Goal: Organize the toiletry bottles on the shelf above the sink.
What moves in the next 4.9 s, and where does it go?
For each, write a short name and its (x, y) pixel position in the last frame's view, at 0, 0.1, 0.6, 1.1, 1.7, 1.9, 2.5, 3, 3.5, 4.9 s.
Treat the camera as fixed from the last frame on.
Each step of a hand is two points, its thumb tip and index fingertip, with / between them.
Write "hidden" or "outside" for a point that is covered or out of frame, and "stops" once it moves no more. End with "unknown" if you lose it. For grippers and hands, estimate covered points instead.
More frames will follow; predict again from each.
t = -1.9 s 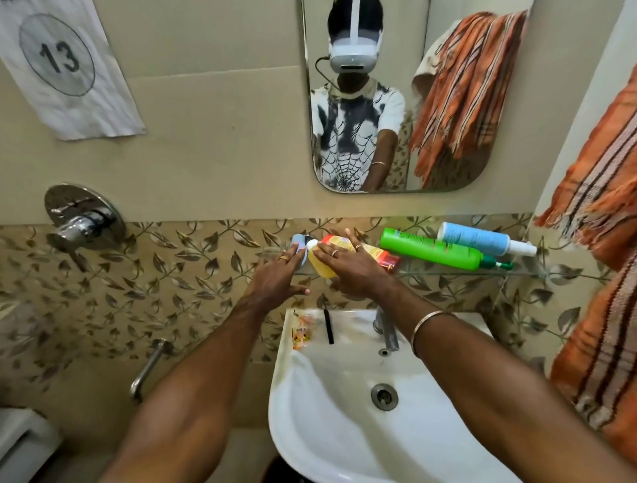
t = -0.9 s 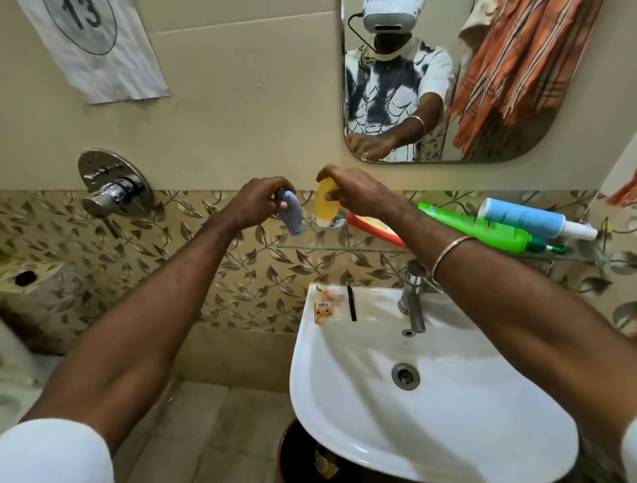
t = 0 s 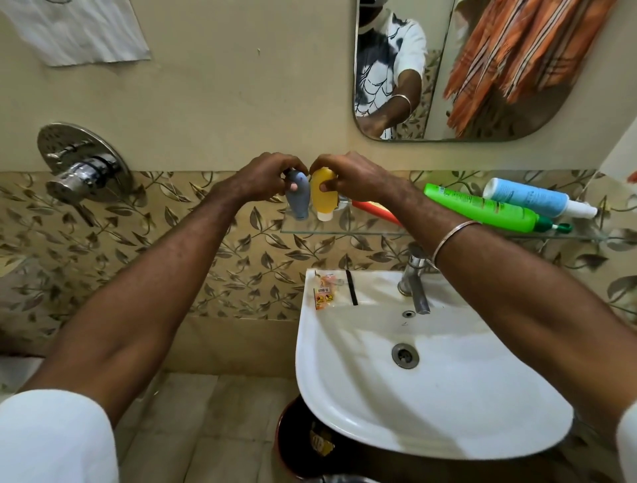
red shampoo bottle: (376, 210) (376, 210) (376, 210) (376, 210) (389, 210) (421, 201) (359, 176) stops
green pump bottle: (486, 210) (486, 210) (486, 210) (486, 210) (475, 208) (470, 207) (472, 207) (470, 208) (470, 205) (477, 171)
left hand: (291, 188)/(302, 173) (292, 189)/(302, 173) (300, 193)/(306, 154) (407, 213)/(411, 183) (419, 228)/(430, 207) (417, 212)/(426, 184) (363, 152)/(371, 129) (357, 152)/(368, 127) (360, 155)/(366, 123) (451, 188)/(453, 162)
right hand: (324, 189)/(313, 169) (324, 189)/(313, 170) (322, 181)/(321, 153) (439, 146)/(435, 148) (487, 204)/(481, 190) (477, 219)/(478, 190) (477, 233)/(471, 187) (490, 240)/(477, 194) (486, 220)/(483, 191) (559, 230)/(562, 202)

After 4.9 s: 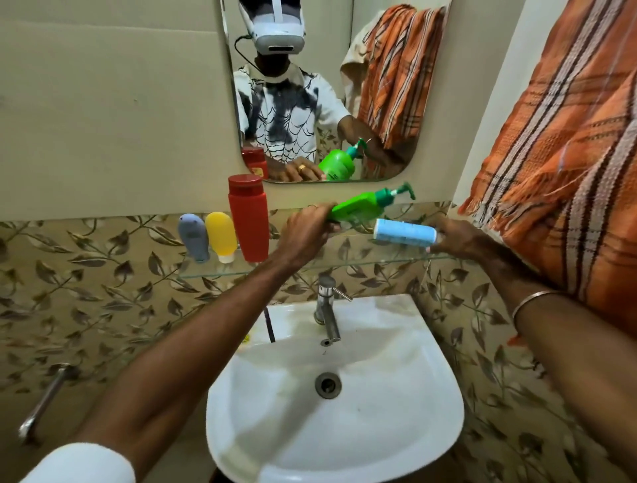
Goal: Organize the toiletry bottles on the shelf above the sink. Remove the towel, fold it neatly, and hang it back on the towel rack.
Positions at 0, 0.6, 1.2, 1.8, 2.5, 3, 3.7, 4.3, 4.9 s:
green pump bottle: (356, 208) (312, 205) (310, 200) (297, 204) (294, 204) (294, 204) (293, 211) stops
light blue pump bottle: (409, 234) (398, 225) (385, 214) (352, 220) (333, 224) stops
orange plaid towel: (572, 184) (572, 184) (572, 184) (572, 184) (572, 184) (572, 184) (572, 184) (572, 184) outside
left hand: (337, 223)/(337, 201) (305, 212)/(302, 198) (329, 243)/(288, 225) (316, 245)/(272, 228) (314, 245)/(271, 227) (315, 247)/(272, 231) (303, 267)/(288, 265) (588, 186)/(566, 142) (576, 165)/(596, 168)

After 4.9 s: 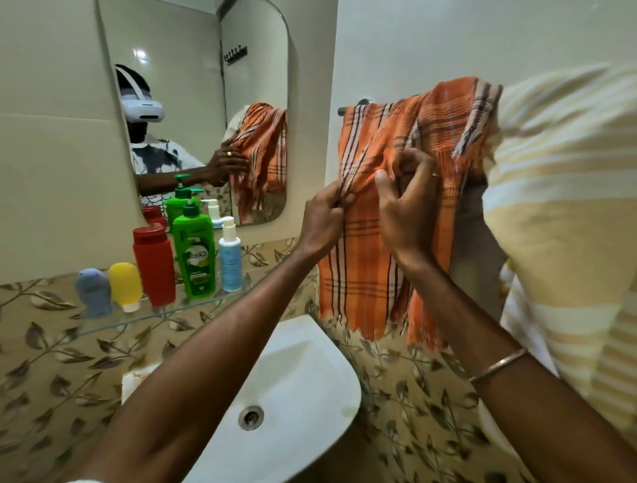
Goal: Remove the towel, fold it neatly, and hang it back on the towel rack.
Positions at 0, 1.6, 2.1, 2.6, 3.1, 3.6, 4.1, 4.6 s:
orange plaid towel: (388, 209) (334, 348) (300, 482) outside outside outside outside outside
left hand: (346, 195)/(356, 196) (326, 312)/(339, 297) (246, 429)/(266, 427) outside outside outside outside outside
right hand: (380, 170)/(400, 152) (423, 435)/(402, 414) (438, 443)/(425, 429) (444, 472)/outside outside outside outside outside

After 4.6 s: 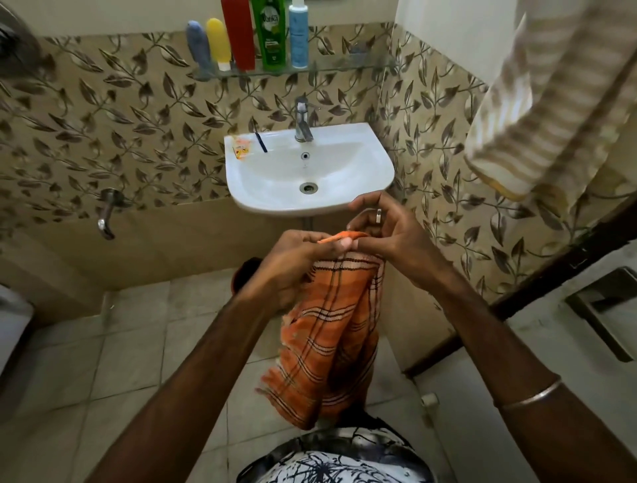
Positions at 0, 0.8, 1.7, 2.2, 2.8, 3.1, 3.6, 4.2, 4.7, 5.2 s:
orange plaid towel: (328, 329) (347, 287) (354, 314) (355, 329) (346, 322) (334, 311) (352, 327) (340, 316) (353, 329) (344, 319)
left hand: (350, 246)/(349, 252) (334, 195)/(337, 195) (348, 235)/(351, 244) (368, 282)/(362, 255) (357, 256)/(352, 253) (308, 254)/(296, 255) (359, 277)/(352, 273) (335, 258)/(332, 256) (358, 279)/(353, 271) (336, 264)/(333, 261)
right hand: (349, 242)/(351, 210) (358, 252)/(355, 260) (358, 280)/(355, 285) (354, 270)/(352, 274) (357, 274)/(352, 273) (362, 265)/(364, 270) (353, 279)/(351, 273) (367, 272)/(360, 268) (357, 276)/(358, 273) (373, 270)/(363, 267)

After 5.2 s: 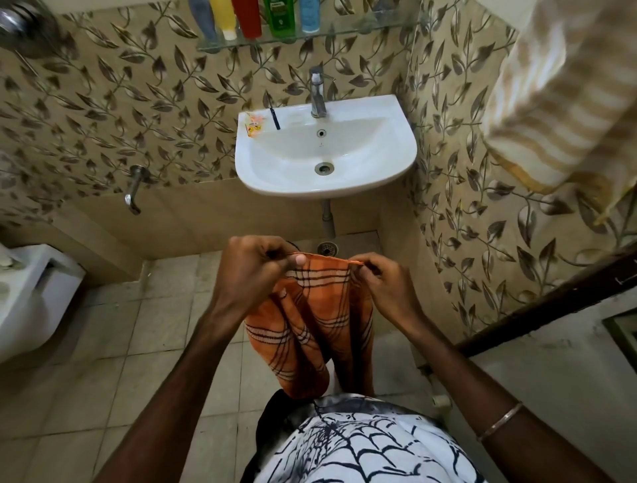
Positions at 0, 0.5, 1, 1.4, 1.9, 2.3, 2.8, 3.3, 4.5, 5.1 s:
orange plaid towel: (314, 319) (320, 331) (318, 319) (321, 333) (327, 324) (323, 326) (325, 339) (322, 329) (324, 328) (318, 328)
left hand: (303, 258)/(300, 255) (331, 279)/(335, 262) (298, 251)/(300, 250) (343, 300)/(343, 260) (318, 260)/(320, 255) (321, 271)/(314, 245) (335, 274)/(335, 267) (325, 281)/(320, 249) (338, 290)/(333, 255) (324, 271)/(322, 273)
right hand: (359, 266)/(349, 261) (331, 270)/(328, 267) (362, 264)/(357, 258) (336, 274)/(332, 279) (358, 266)/(354, 258) (346, 264)/(342, 275) (342, 275)/(337, 265) (347, 278)/(334, 277) (344, 274)/(334, 275) (353, 268)/(344, 263)

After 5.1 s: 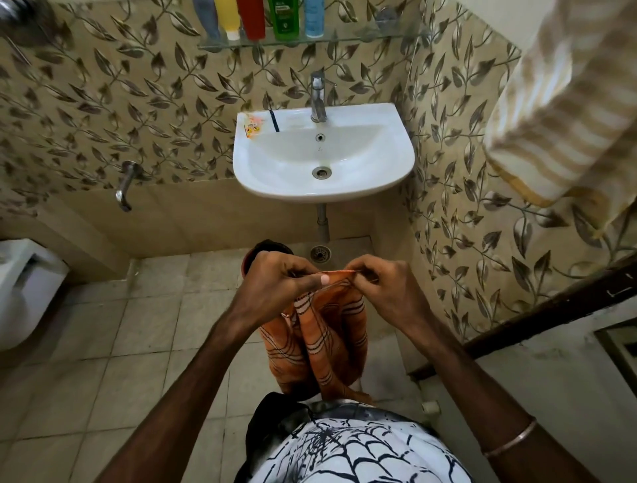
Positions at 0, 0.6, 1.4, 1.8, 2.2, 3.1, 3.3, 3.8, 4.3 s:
orange plaid towel: (318, 334) (322, 341) (322, 343) (327, 342) (326, 342) (320, 336) (331, 353) (331, 332) (309, 319)
left hand: (327, 276)/(325, 278) (332, 289)/(330, 286) (347, 299)/(344, 272) (342, 300)/(338, 293) (336, 299)/(327, 294) (313, 282)/(312, 281) (347, 311)/(349, 272) (326, 284)/(321, 282) (306, 271)/(302, 272)
right hand: (354, 273)/(346, 269) (337, 288)/(337, 276) (342, 278)/(335, 271) (337, 292)/(341, 293) (344, 294)/(360, 301) (356, 283)/(367, 297) (336, 291)/(344, 300) (360, 284)/(366, 296) (392, 275)/(388, 280)

